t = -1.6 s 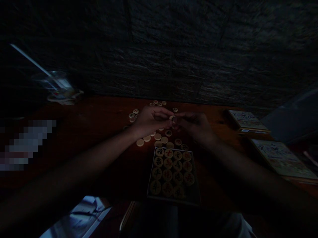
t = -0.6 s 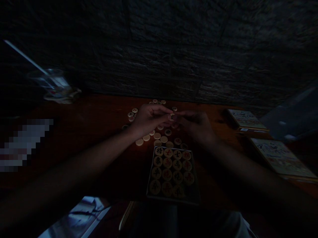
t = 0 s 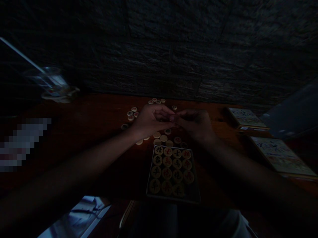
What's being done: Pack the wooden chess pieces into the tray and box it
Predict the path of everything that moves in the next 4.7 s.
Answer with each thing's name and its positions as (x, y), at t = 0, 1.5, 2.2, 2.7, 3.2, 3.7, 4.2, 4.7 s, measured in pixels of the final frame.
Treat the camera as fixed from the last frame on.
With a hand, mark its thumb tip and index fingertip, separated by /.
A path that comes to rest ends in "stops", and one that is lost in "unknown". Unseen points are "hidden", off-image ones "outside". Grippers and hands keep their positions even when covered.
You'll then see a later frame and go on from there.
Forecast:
left hand: (178, 127)/(176, 117) (176, 115)/(175, 105) (175, 115)/(175, 114) (175, 115)/(175, 119) (176, 115)/(175, 120) (176, 114)/(175, 121) (177, 115)/(177, 118) (176, 115)/(177, 116)
right hand: (170, 117)/(172, 118) (170, 121)/(169, 113) stops

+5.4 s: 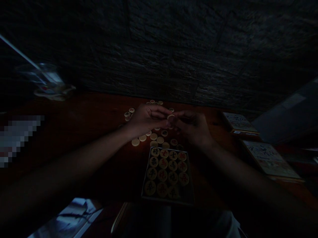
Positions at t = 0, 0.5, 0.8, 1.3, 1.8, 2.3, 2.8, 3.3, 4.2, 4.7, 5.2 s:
left hand: (174, 123)/(173, 115) (173, 124)/(173, 116) (172, 122)/(174, 116) (173, 124)/(173, 115) (174, 122)/(174, 116) (173, 118)/(172, 115) (173, 124)/(173, 115) (173, 120)/(172, 115) (172, 121)/(174, 113) (173, 118)/(175, 110) (169, 110)/(171, 114)
right hand: (168, 118)/(168, 118) (169, 118)/(169, 119) (168, 119)/(169, 119) (167, 120)/(169, 118) (170, 114)/(170, 121) (167, 121)/(170, 118) (169, 117)/(168, 119) (168, 117)/(168, 118) (169, 118)/(168, 115) (171, 114)/(169, 115) (168, 121)/(169, 109)

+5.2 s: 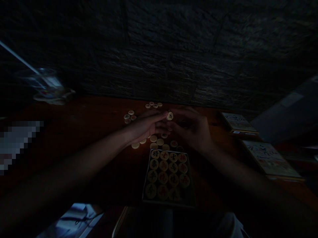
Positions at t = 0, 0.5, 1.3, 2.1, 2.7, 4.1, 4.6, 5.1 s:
left hand: (169, 112)/(171, 116) (170, 116)/(174, 116) (159, 105)/(166, 108) (157, 103)/(163, 107) (157, 103)/(163, 107) (100, 110)/(96, 112) (82, 118)/(74, 121) (87, 111)/(78, 114)
right hand: (167, 124)/(169, 111) (170, 126)/(166, 115) (173, 120)/(173, 114) (189, 202)/(175, 192) (194, 208)/(174, 207) (184, 120)/(182, 119) unknown

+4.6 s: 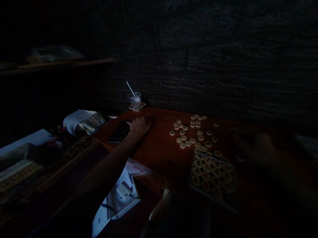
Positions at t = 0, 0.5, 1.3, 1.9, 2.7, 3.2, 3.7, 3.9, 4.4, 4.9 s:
left hand: (150, 121)/(144, 122) (154, 118)/(148, 119) (203, 123)/(201, 126) (200, 120)/(198, 123) (195, 116)/(193, 121) (199, 124)/(198, 127) (201, 127)/(199, 129) (205, 133)/(205, 135) (207, 137)/(204, 138) (200, 127)/(203, 130)

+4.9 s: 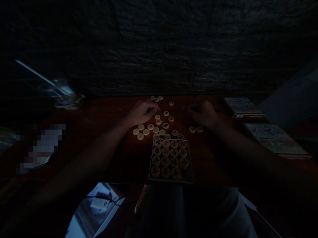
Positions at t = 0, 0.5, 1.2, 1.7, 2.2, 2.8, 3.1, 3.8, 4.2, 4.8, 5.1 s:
round wooden chess piece: hidden hidden hidden hidden (131, 112) (131, 112) (133, 111) (156, 99) (173, 111) stops
left hand: (156, 110)/(160, 111) (162, 116)/(165, 115) (169, 124)/(169, 123) (141, 99)/(144, 98) (130, 98)/(133, 98) (131, 107)/(132, 107) (133, 113)/(131, 113) (158, 101)/(158, 97) (176, 112)/(173, 106) (178, 116)/(177, 109) (174, 110)/(176, 106)
right hand: (184, 109)/(187, 115) (185, 107)/(189, 116) (181, 115)/(182, 118) (186, 109)/(182, 108) (173, 98)/(169, 98) (167, 105)/(165, 108) (176, 103)/(174, 102) (177, 107)/(173, 106) (174, 108)/(173, 113) (172, 109)/(174, 115) (172, 113)/(172, 112)

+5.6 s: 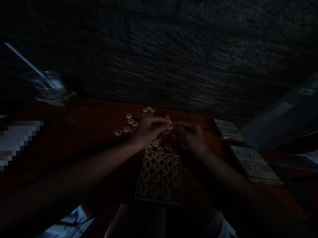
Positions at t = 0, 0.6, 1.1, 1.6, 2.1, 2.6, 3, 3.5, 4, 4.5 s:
left hand: (172, 125)/(172, 122) (172, 124)/(173, 122) (176, 133)/(175, 124) (173, 124)/(174, 121) (176, 132)/(177, 122) (175, 126)/(174, 119) (177, 130)/(175, 121) (175, 130)/(174, 122) (173, 131)/(173, 120) (176, 123)/(173, 131)
right hand: (171, 124)/(169, 127) (171, 123)/(169, 128) (169, 126)/(171, 126) (170, 124)/(170, 125) (170, 126)/(171, 123) (173, 123)/(170, 122) (171, 124)/(171, 125) (170, 124)/(171, 127) (169, 125)/(169, 125) (169, 130)/(168, 119)

